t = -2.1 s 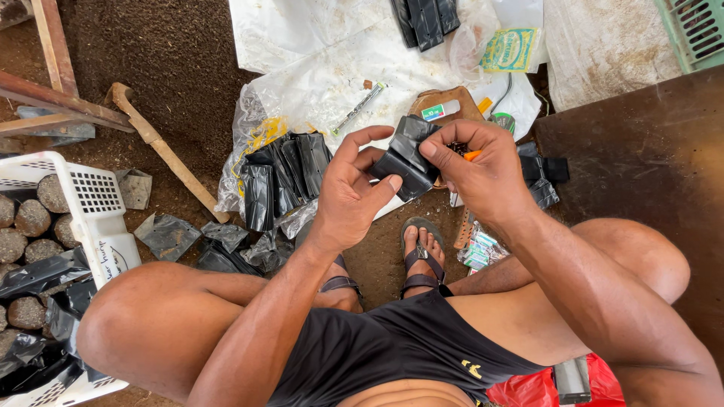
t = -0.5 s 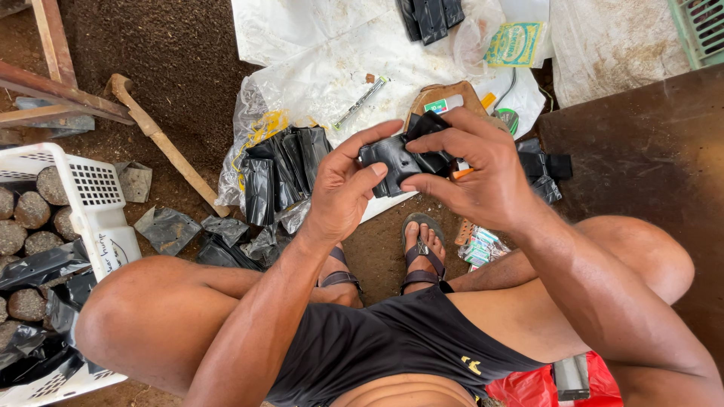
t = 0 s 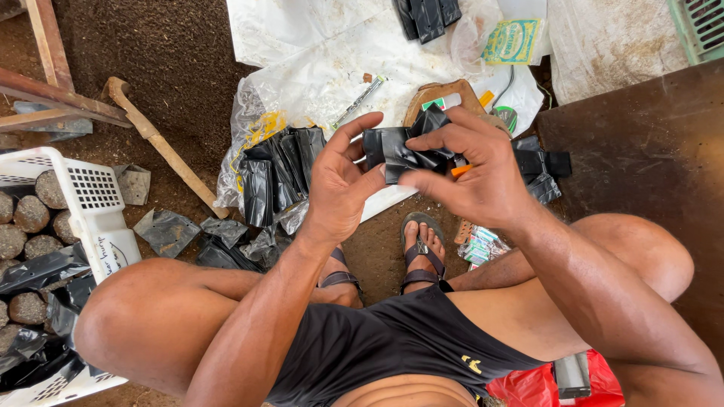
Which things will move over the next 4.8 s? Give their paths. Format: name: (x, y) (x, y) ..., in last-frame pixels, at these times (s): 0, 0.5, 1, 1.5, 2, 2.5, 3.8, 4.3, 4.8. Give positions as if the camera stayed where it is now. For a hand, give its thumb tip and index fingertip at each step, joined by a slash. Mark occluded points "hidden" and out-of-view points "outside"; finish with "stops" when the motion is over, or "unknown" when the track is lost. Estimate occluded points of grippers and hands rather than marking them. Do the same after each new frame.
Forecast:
folded black plastic bags: (405, 148) (411, 151) (412, 149) (411, 147) (407, 141) (405, 146) (393, 201) (402, 183) (405, 192)
small orange stapler: (460, 168) (460, 164) (464, 160) (464, 158) (453, 176) (449, 176) hidden (440, 185) (444, 178)
left hand: (392, 171)/(381, 118) (397, 172)/(386, 122) (392, 175)/(382, 120) (390, 172)/(378, 125) (384, 165)/(375, 123) (393, 162)/(378, 129) (393, 164)/(357, 130) (400, 186)/(360, 110) (397, 184)/(364, 108)
right hand: (410, 177)/(420, 147) (417, 161)/(434, 155) (417, 160)/(435, 149) (429, 143)/(443, 133) (413, 162)/(408, 140) (416, 161)/(413, 144) (412, 191)/(413, 185) (410, 177)/(414, 165) (415, 180)/(418, 165)

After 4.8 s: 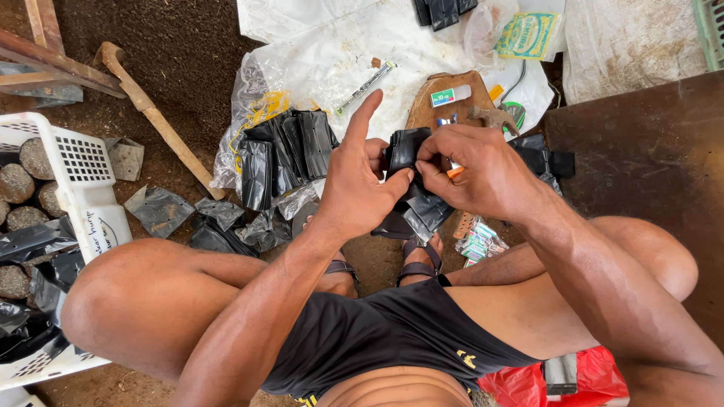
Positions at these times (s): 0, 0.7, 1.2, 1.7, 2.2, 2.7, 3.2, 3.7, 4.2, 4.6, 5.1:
folded black plastic bags: (412, 183) (411, 177) (411, 170) (409, 173) (413, 174) (414, 163) (405, 141) (402, 133) stops
small orange stapler: (454, 171) (463, 153) (466, 158) (456, 161) (463, 151) (473, 154) (457, 165) (439, 176) (442, 164) (451, 156) (460, 154)
left hand: (404, 174)/(375, 93) (399, 169)/(369, 94) (404, 167)/(381, 103) (396, 166)/(380, 112) (401, 163)/(385, 108) (399, 155)/(382, 108) (399, 150)/(368, 102) (401, 147)/(370, 109) (405, 153)/(378, 118) (401, 152)/(375, 111) (394, 144)/(372, 104)
right hand: (423, 171)/(428, 156) (424, 157)/(430, 139) (423, 161)/(435, 157) (421, 164)/(432, 158) (424, 159)/(430, 155) (428, 151)/(442, 134) (415, 150)/(421, 138) (415, 147)/(418, 141) (414, 144)/(424, 146) (423, 146)/(434, 144) (415, 140)/(429, 134)

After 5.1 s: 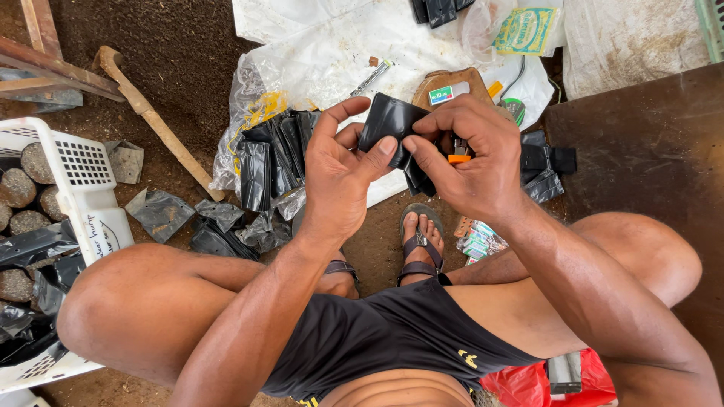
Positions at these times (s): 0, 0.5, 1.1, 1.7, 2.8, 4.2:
small orange stapler: (458, 153) (464, 152) (467, 149) (442, 150) (465, 146) (460, 149)
left hand: (392, 143)/(368, 103) (391, 144)/(373, 108) (384, 138)/(373, 107) (374, 138)/(376, 124) (402, 161)/(393, 124) (390, 151)/(391, 123)
right hand: (413, 140)/(427, 133) (419, 137)/(428, 135) (432, 127)/(433, 111) (399, 151)/(420, 121) (419, 143)/(427, 136) (409, 158)/(424, 130)

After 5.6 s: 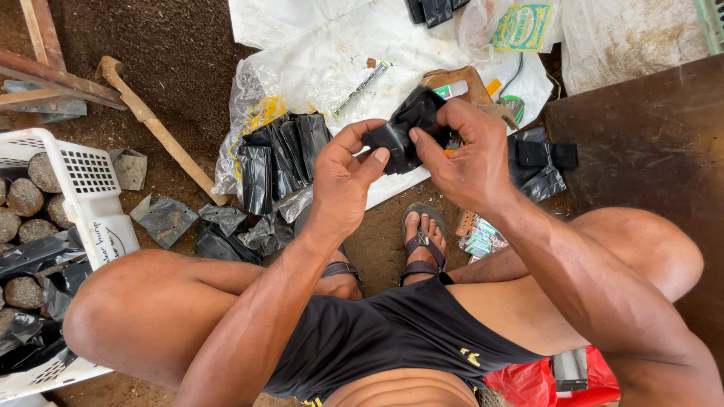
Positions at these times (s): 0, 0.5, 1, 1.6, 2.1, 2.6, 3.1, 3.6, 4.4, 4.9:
folded black plastic bags: (407, 131) (404, 131) (397, 147) (393, 150) (401, 147) (403, 144) (399, 144) stops
small orange stapler: (452, 147) (459, 125) (451, 138) (451, 143) (458, 145) (459, 138) (454, 138) (463, 131) (461, 158) (445, 170)
left hand: (388, 154)/(385, 125) (379, 150)/(382, 135) (384, 168)/(377, 142) (381, 142)/(367, 143) (400, 160)/(386, 144) (390, 157)/(381, 138) (390, 156)/(377, 132) (381, 152)/(371, 130) (374, 155)/(370, 121) (391, 159)/(376, 123)
right hand: (414, 134)/(440, 136) (420, 128)/(428, 128) (413, 145)/(427, 147) (416, 155)/(427, 151) (415, 149)/(434, 151) (421, 142)/(433, 143) (421, 149)/(440, 147) (434, 140)/(435, 114) (425, 141)/(436, 127) (390, 179)/(400, 136)

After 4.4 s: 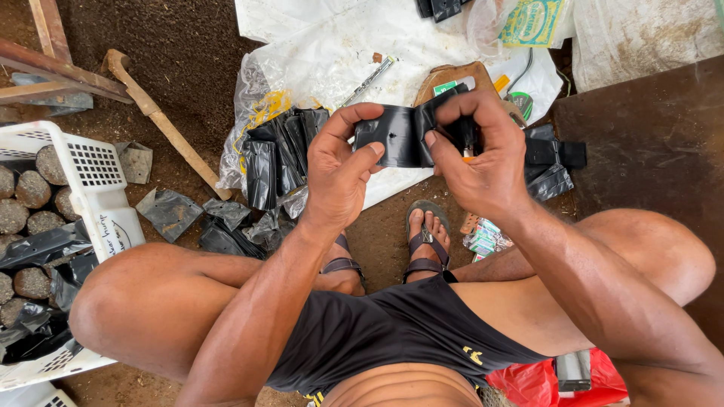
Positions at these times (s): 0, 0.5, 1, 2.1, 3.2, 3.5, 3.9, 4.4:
small orange stapler: (468, 155) (452, 167) (454, 165) (452, 164) (462, 150) (447, 164) (456, 155) hidden
left hand: (380, 151)/(376, 116) (398, 155)/(383, 118) (403, 170)/(365, 94) (397, 155)/(398, 150) (389, 151)/(396, 141) (390, 150)/(395, 141) (383, 150)/(394, 145) (389, 153)/(398, 146)
right hand: (432, 138)/(444, 123) (396, 175)/(407, 131) (412, 153)/(426, 147) (410, 158)/(426, 147) (434, 131)/(436, 99) (412, 154)/(418, 135) (411, 148)/(421, 134) (413, 150)/(428, 143)

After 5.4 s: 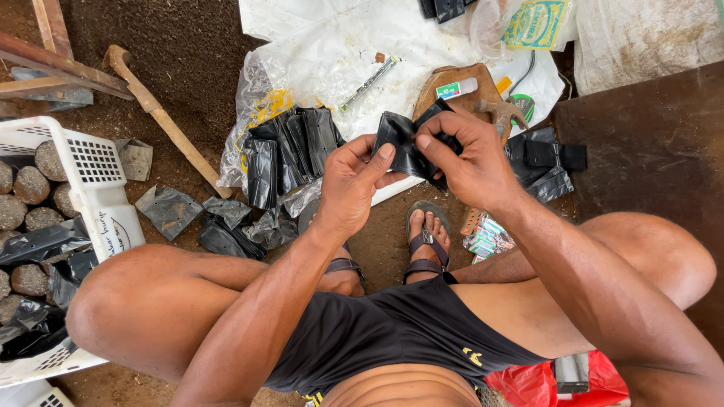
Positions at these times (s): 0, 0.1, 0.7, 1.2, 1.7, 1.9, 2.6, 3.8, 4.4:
left hand: (386, 151)/(398, 146) (390, 154)/(397, 148) (387, 150)/(397, 143) (405, 166)/(396, 141) (398, 160)/(399, 141) (397, 159)/(396, 139) (381, 151)/(393, 148) stops
right hand: (415, 147)/(423, 145) (407, 160)/(424, 143) (419, 142)/(423, 146) (414, 147)/(427, 146) (412, 148)/(433, 146) (417, 144)/(435, 143) (408, 154)/(421, 143) (420, 141)/(435, 143) (404, 162)/(423, 146)

